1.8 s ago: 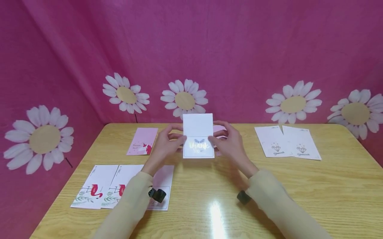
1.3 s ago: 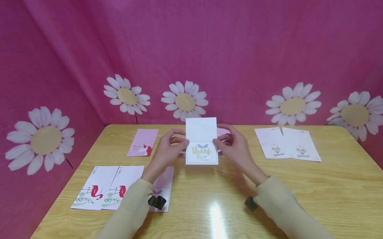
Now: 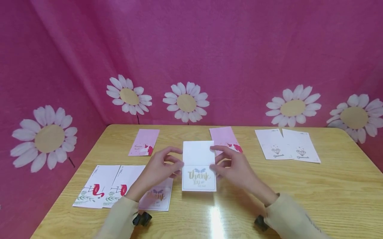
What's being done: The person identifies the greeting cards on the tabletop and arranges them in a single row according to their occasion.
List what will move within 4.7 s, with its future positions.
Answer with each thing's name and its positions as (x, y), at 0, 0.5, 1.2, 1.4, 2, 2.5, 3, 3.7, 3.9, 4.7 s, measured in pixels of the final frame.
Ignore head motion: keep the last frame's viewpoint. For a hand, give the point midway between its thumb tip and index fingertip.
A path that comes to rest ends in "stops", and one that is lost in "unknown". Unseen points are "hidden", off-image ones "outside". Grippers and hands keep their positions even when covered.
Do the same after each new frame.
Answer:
white Thank You card: (199, 166) (196, 174) (192, 183) (189, 185) stops
left hand: (186, 157) (178, 166) (175, 177) (176, 177) (176, 177) (178, 175) (178, 175) (178, 175) (179, 175) (147, 145)
right hand: (212, 157) (207, 164) (202, 172) (200, 174) (197, 177) (197, 182) (197, 180) (197, 187) (197, 189) (183, 156)

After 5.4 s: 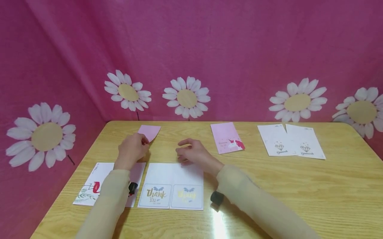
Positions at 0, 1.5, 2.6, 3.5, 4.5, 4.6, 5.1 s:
pink unicorn card: (147, 136) (179, 139) (204, 150) (219, 165) (224, 181) (224, 183) (223, 184)
left hand: (152, 143) (169, 137) (193, 145) (208, 159) (212, 169) (212, 170) (212, 172)
right hand: (180, 146) (193, 137) (219, 142) (231, 156) (236, 171) (235, 171) (233, 176)

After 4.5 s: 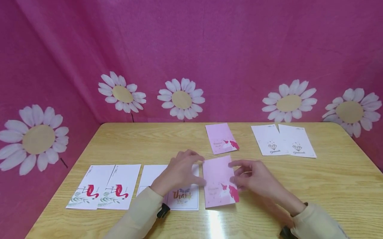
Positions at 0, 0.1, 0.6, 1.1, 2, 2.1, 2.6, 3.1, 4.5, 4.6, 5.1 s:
left hand: (207, 169) (207, 170) (207, 173) (207, 173) (207, 173) (207, 173) (207, 173) (207, 173) (206, 152) (206, 145) (209, 129)
right hand: (230, 170) (230, 171) (228, 176) (228, 179) (227, 180) (227, 180) (227, 182) (228, 182) (232, 160) (232, 155) (230, 136)

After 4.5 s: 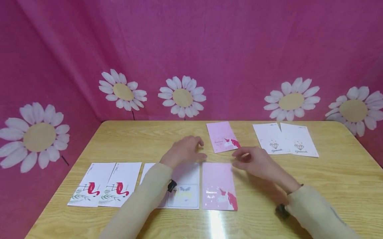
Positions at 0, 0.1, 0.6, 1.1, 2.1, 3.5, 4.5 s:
pink unicorn card: (223, 137) (223, 137) (223, 137) (222, 137) (227, 135) (238, 135) (250, 156)
left hand: (207, 150) (207, 144) (210, 128) (212, 126) (217, 120) (223, 131) (233, 151)
right hand: (233, 159) (233, 154) (231, 135) (230, 135) (235, 120) (251, 126) (263, 149)

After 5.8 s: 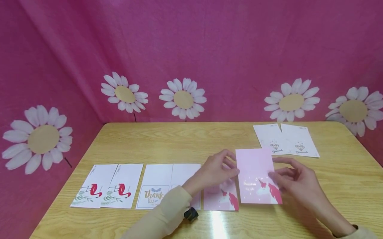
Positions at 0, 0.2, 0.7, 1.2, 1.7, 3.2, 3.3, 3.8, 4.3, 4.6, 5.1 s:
pink unicorn card: (257, 175) (257, 179) (256, 184) (253, 187) stops
left hand: (239, 164) (236, 165) (231, 185) (233, 184) (233, 184) (233, 185) (233, 185) (233, 184) (237, 172) (245, 157) (258, 147)
right hand: (269, 165) (269, 167) (266, 172) (262, 176) (260, 177) (255, 180) (255, 180) (255, 181) (260, 173) (275, 154) (288, 143)

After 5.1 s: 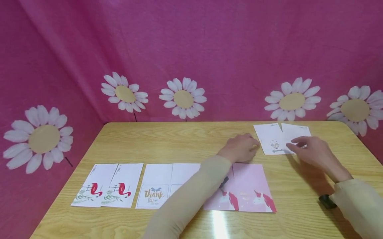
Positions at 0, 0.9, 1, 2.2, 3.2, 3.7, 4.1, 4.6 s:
white diamond card: (272, 139) (271, 135) (273, 132) (293, 144) (301, 171) (297, 181) (295, 185) (293, 187)
left hand: (258, 147) (259, 149) (259, 144) (276, 141) (276, 154) (272, 162) (270, 164) (270, 166)
right hand: (288, 143) (287, 137) (288, 136) (303, 139) (308, 161) (303, 170) (298, 178) (296, 179)

